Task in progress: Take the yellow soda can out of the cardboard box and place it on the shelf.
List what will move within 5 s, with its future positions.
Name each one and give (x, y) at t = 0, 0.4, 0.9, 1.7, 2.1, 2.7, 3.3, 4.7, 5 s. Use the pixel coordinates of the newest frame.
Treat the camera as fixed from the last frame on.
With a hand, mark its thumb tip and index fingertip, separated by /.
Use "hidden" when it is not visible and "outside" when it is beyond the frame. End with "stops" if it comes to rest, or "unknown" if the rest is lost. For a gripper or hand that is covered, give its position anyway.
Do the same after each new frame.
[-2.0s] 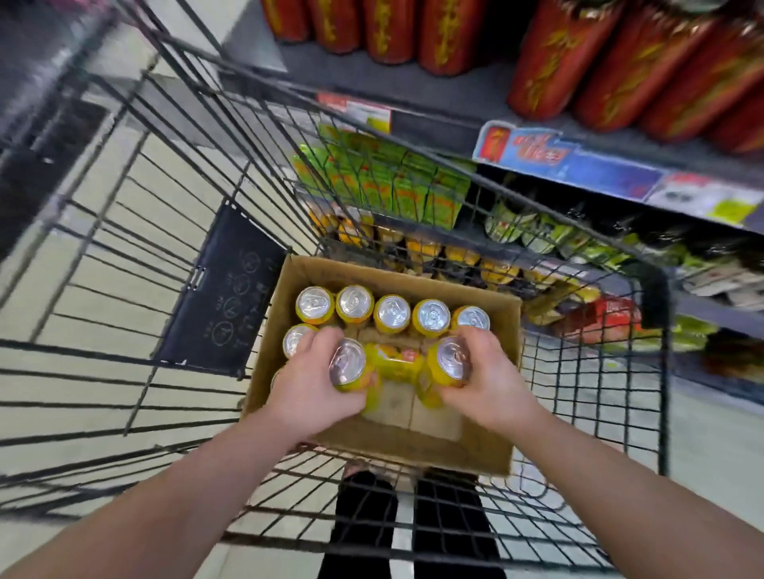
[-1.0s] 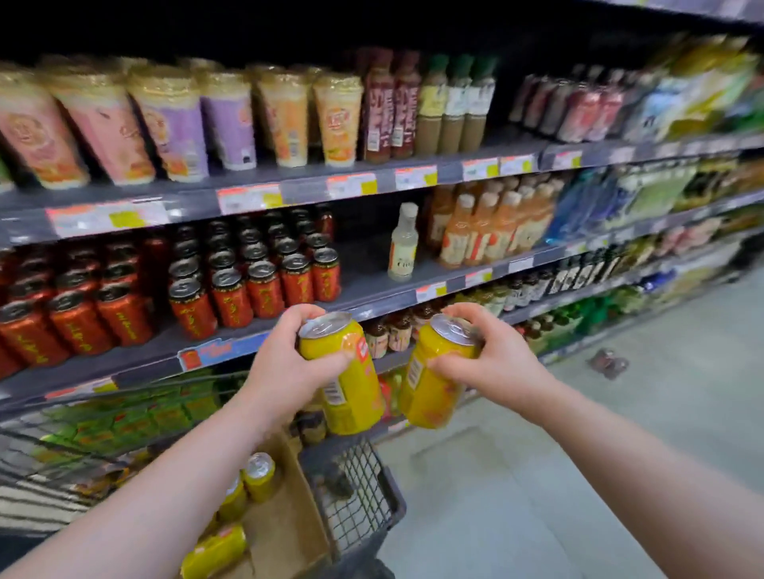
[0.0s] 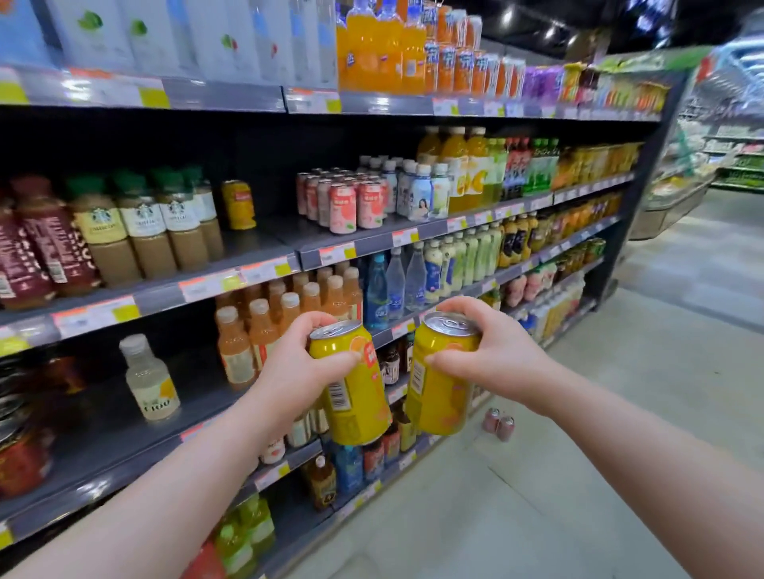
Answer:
yellow soda can: (442, 374) (370, 254) (307, 201) (270, 210) (263, 208) (266, 202) hidden (265, 201) (265, 201)
yellow soda can: (350, 383) (310, 268) (265, 220) (269, 213) (260, 211) (260, 212) (271, 212) (288, 201) (292, 195)
left hand: (361, 352)/(345, 322) (318, 245)/(305, 227) (271, 202)/(255, 182) (277, 198)/(252, 184) (267, 200)/(244, 183) (269, 201)/(241, 180) (274, 231)/(237, 210) (284, 254)/(262, 241) (281, 243)/(258, 236)
right hand: (422, 354)/(431, 303) (358, 241)/(362, 207) (296, 187)/(294, 165) (279, 199)/(254, 181) (266, 199)/(249, 179) (266, 182)/(254, 166) (276, 205)/(253, 190) (293, 194)/(274, 173) (289, 184)/(274, 164)

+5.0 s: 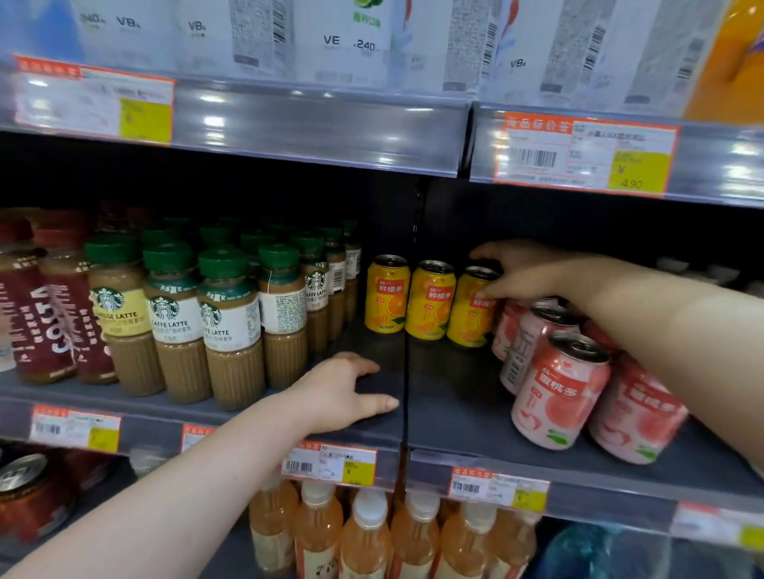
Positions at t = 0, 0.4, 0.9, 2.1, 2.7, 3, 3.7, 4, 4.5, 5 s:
left hand: (397, 403)/(380, 362) (384, 418)/(378, 361) outside/(194, 507) unknown
right hand: (473, 292)/(467, 247) (450, 384)/(446, 324) outside/(306, 495) unknown

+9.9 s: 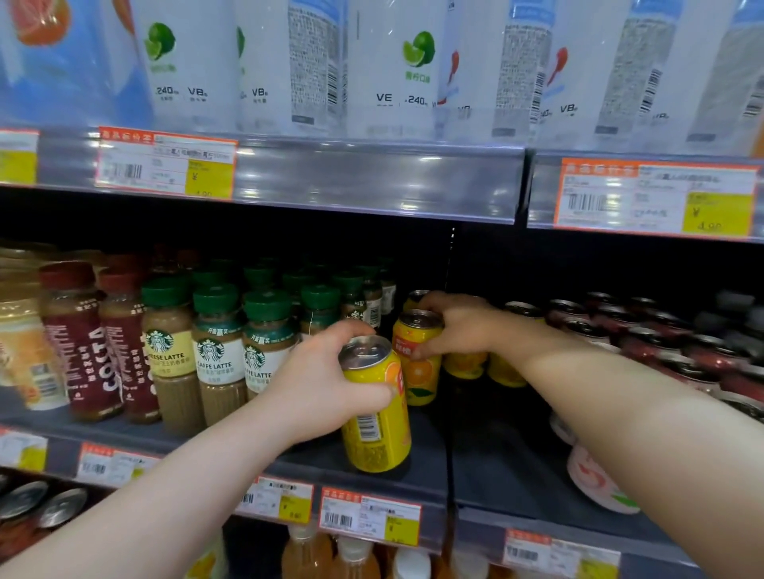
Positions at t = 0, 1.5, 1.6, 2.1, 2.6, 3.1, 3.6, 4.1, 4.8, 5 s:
yellow soda can: (374, 404) (472, 372) (474, 373) (469, 365) stops
left hand: (392, 396)/(388, 335) (427, 461)/(413, 410) (427, 460)/(413, 410) (427, 461)/(413, 411) (424, 460)/(412, 411) (383, 432)/(365, 406) outside unknown
right hand: (409, 353)/(412, 302) (467, 374)/(462, 312) (478, 377)/(462, 315) (474, 366)/(463, 310) (475, 365)/(468, 307) (420, 407)/(405, 336) outside/(119, 543) unknown

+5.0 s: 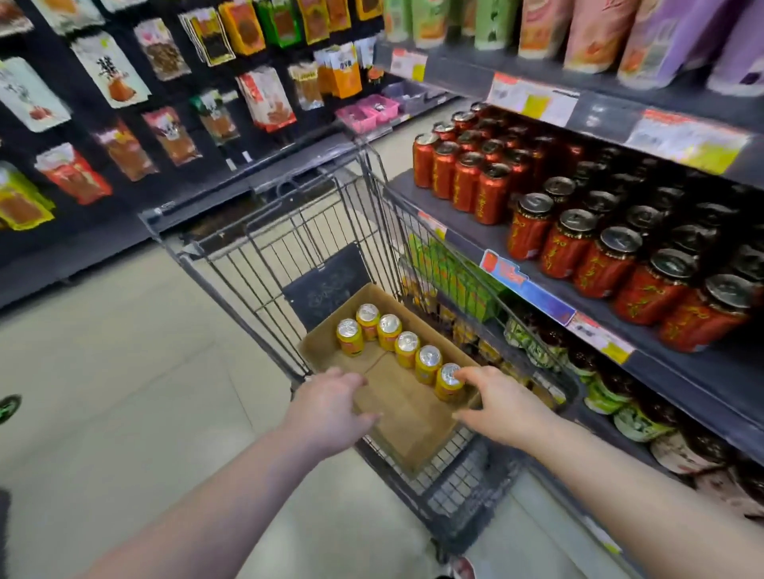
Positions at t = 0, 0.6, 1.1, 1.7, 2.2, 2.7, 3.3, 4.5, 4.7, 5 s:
yellow soda can: (450, 382) (450, 382) (451, 379) (453, 395) (445, 377) (451, 337) outside hidden hidden hidden
yellow soda can: (429, 364) (429, 364) (429, 364) (432, 363) (408, 348) (396, 288) (737, 552) hidden hidden hidden
left hand: (383, 410)/(367, 380) (410, 377)/(411, 357) (414, 367)/(420, 339) (431, 381)/(438, 342) (409, 362)/(412, 328) (402, 307)/(409, 264) outside unknown
right hand: (448, 412)/(449, 368) (451, 390)/(467, 369) (432, 385)/(465, 368) (436, 394)/(468, 378) (427, 376)/(458, 357) (426, 331)/(461, 310) outside unknown

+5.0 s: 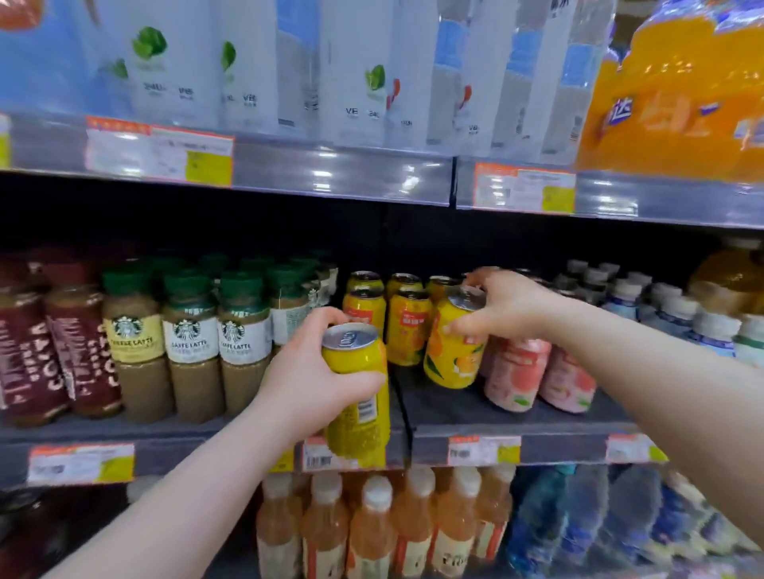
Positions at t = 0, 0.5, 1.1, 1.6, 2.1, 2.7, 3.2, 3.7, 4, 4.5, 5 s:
yellow soda can: (357, 389) (382, 367) (380, 358) (361, 346) (362, 350) (369, 349) (365, 349) stops
left hand: (382, 378)/(360, 321) (403, 353)/(372, 314) (400, 348)/(372, 310) (378, 341)/(345, 288) (374, 376)/(327, 312) (367, 417)/(345, 391) (365, 417)/(344, 394) (351, 403)/(343, 375) (323, 442)/(321, 403) outside unknown
right hand: (442, 325)/(458, 283) (453, 330)/(436, 294) (462, 320)/(434, 289) (451, 300)/(434, 265) (378, 338)/(327, 298) (352, 338)/(350, 302) (361, 339)/(347, 296) (375, 353)/(377, 302) (387, 444)/(393, 378) outside unknown

